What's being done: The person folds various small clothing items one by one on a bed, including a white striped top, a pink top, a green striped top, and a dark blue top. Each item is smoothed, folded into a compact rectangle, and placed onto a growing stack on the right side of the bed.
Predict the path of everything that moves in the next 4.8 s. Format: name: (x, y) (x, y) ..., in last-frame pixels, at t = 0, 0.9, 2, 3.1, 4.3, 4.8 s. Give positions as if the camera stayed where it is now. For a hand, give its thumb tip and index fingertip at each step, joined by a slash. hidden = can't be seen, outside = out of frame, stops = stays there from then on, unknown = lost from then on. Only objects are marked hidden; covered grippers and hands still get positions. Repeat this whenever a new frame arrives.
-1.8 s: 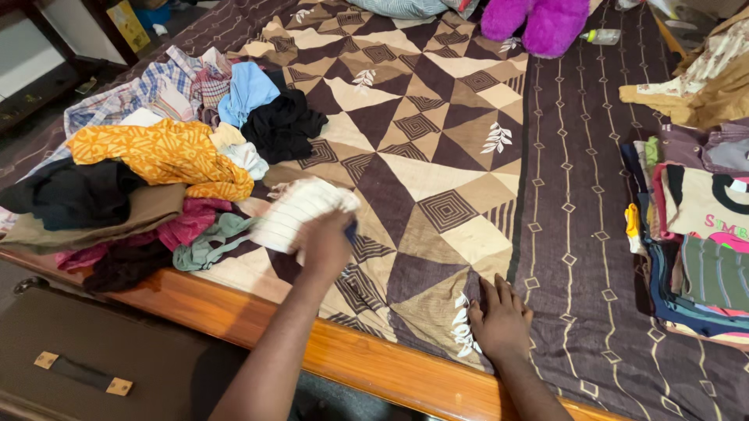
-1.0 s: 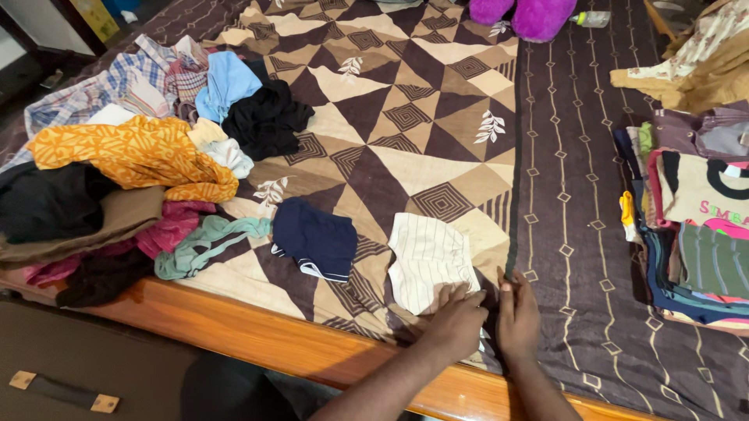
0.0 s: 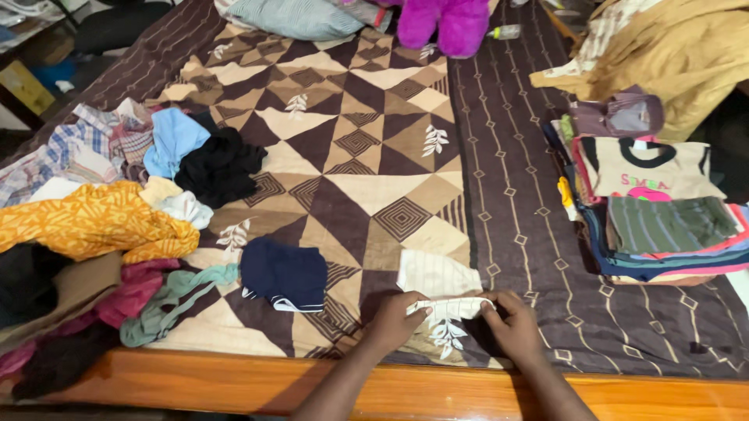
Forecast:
white striped shorts: (440, 285) (445, 291) (451, 286) (428, 273) stops
left hand: (428, 312)/(426, 302) (420, 288)/(420, 287) (425, 283)/(407, 278) (401, 278)/(393, 264) (404, 279)/(401, 268) (413, 281)/(416, 271)
right hand: (486, 304)/(481, 297) (482, 305)/(480, 298) (485, 284)/(490, 278) (462, 273)/(471, 260) (461, 279)/(463, 268) (459, 279)/(460, 266)

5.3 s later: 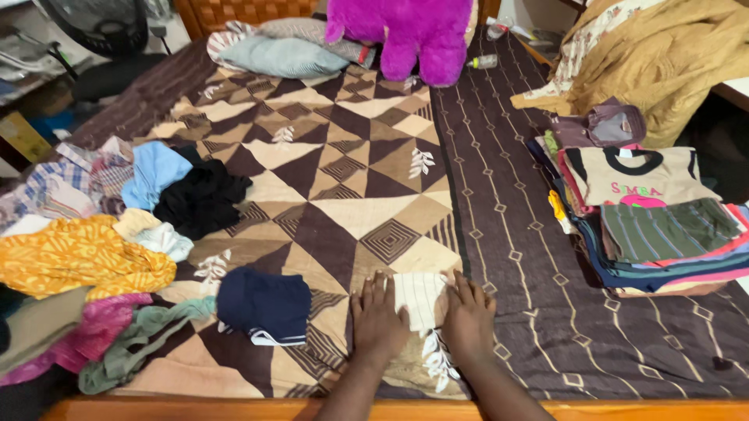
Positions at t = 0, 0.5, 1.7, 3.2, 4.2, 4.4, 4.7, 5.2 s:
white striped shorts: (420, 299) (411, 301) (415, 311) (419, 308) (617, 244) (634, 193) (649, 222) (657, 223)
left hand: (403, 306)/(388, 277) (403, 312)/(393, 279) (376, 293)/(365, 287) (390, 314)/(370, 281) (399, 320)/(392, 290) stops
right hand: (453, 309)/(449, 285) (419, 305)/(432, 274) (453, 283)/(460, 278) (448, 302)/(468, 300) (627, 220)/(634, 231) (700, 172)/(689, 176) (702, 219)/(718, 225) (694, 216)/(729, 205)

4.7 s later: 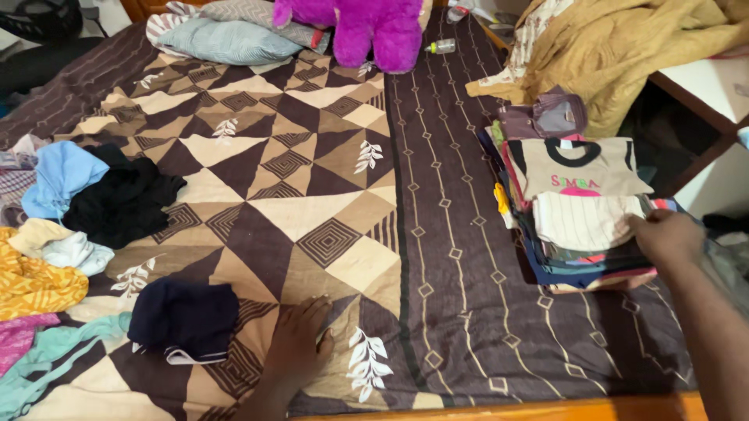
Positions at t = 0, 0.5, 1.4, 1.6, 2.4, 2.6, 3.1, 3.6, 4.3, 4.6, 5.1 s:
white striped shorts: (586, 220) (591, 221) (580, 226) (589, 225) (594, 242) stops
navy shorts with white trim: (183, 318) (183, 318) (183, 318) (183, 318) (183, 318) (188, 315) (185, 315) (177, 298) (347, 302) (353, 310) (349, 311)
left hand: (328, 335)/(328, 304) (329, 335)/(328, 306) (329, 334)/(330, 305) (330, 334)/(331, 304) (263, 308)/(252, 291) (226, 316)/(208, 289) (251, 329)/(228, 308) (224, 283)/(217, 288) (299, 300)/(310, 291) (313, 331)/(306, 282) (312, 333)/(318, 292)
right hand: (634, 216)/(648, 222) (626, 214)/(657, 203) (552, 220)/(588, 190) (542, 233)/(579, 207) (362, 323)/(380, 290) (368, 329)/(384, 295) (367, 327)/(386, 294) (368, 327)/(387, 295) (396, 317)/(399, 306) (389, 309)/(416, 292) (381, 329)/(387, 315)

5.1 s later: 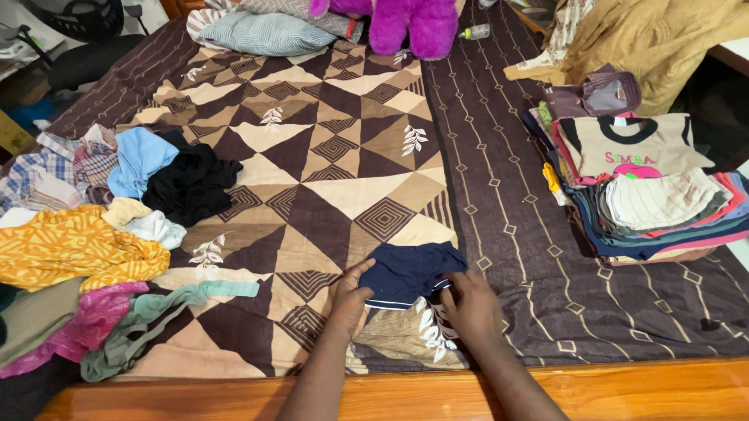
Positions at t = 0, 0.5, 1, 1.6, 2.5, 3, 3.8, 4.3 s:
navy shorts with white trim: (411, 272) (418, 276) (408, 275) (412, 278) (415, 281) (416, 285) (420, 279) (422, 292)
left hand: (374, 294)/(377, 258) (389, 281)/(379, 261) (433, 300)/(432, 294) (431, 311)/(436, 301) (432, 318)/(436, 299) (433, 319)/(437, 302) (419, 303)/(420, 286) (395, 255)/(394, 243)
right hand: (444, 289)/(448, 277) (462, 285)/(461, 285) (443, 302)/(440, 286) (450, 307)/(453, 282) (467, 310)/(474, 306) (472, 308)/(470, 298) (474, 310)/(474, 304) (465, 278)/(462, 269)

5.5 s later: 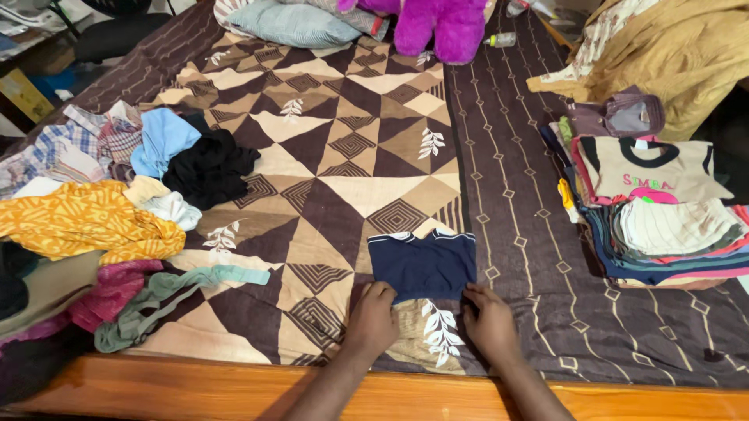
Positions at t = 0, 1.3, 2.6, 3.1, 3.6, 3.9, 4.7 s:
navy shorts with white trim: (423, 265) (408, 274) (415, 270) (410, 268) (412, 267) (416, 270) (419, 273)
left hand: (393, 307)/(396, 294) (404, 277)/(375, 250) (419, 310)/(416, 295) (414, 310)/(409, 297) (407, 307)/(408, 299) (389, 302)/(398, 292) (421, 320)/(424, 309)
right hand: (466, 302)/(464, 288) (429, 262)/(448, 233) (450, 314)/(466, 273) (438, 308)/(444, 284) (446, 298)/(448, 291) (462, 303)/(457, 284) (464, 299)/(469, 295)

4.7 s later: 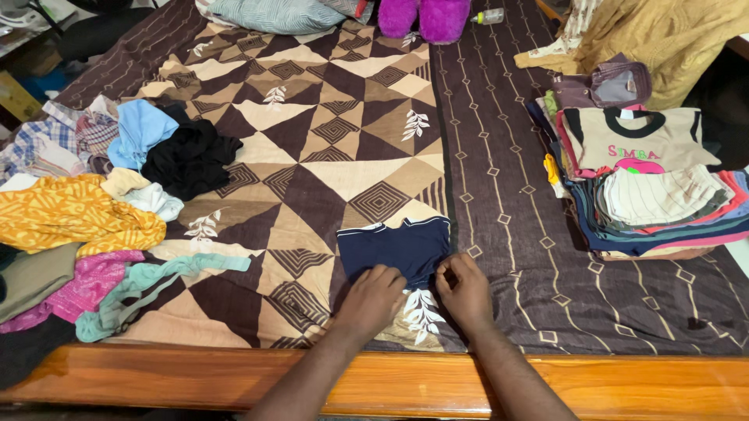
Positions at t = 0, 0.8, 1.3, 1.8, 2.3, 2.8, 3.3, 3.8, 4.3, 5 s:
navy shorts with white trim: (394, 250) (432, 265) (433, 268) (433, 269) (440, 295) (442, 305) (447, 296) (407, 249) (401, 256) (397, 254)
left hand: (397, 296)/(400, 285) (420, 260)/(419, 246) (424, 250)/(422, 242) (425, 244)/(420, 233) (429, 255)/(435, 244) (447, 263)/(446, 254) (412, 297)/(416, 280) (381, 238)/(376, 225) (380, 250)/(376, 233) (370, 247)/(359, 225)
right hand: (439, 274)/(444, 269) (450, 288)/(446, 274) (432, 283)/(442, 253) (431, 285)/(444, 265) (450, 275)/(456, 261) (466, 273)/(458, 250) (481, 259)/(474, 253) (448, 226)/(459, 226) (430, 234)/(439, 238) (434, 237)/(428, 227)

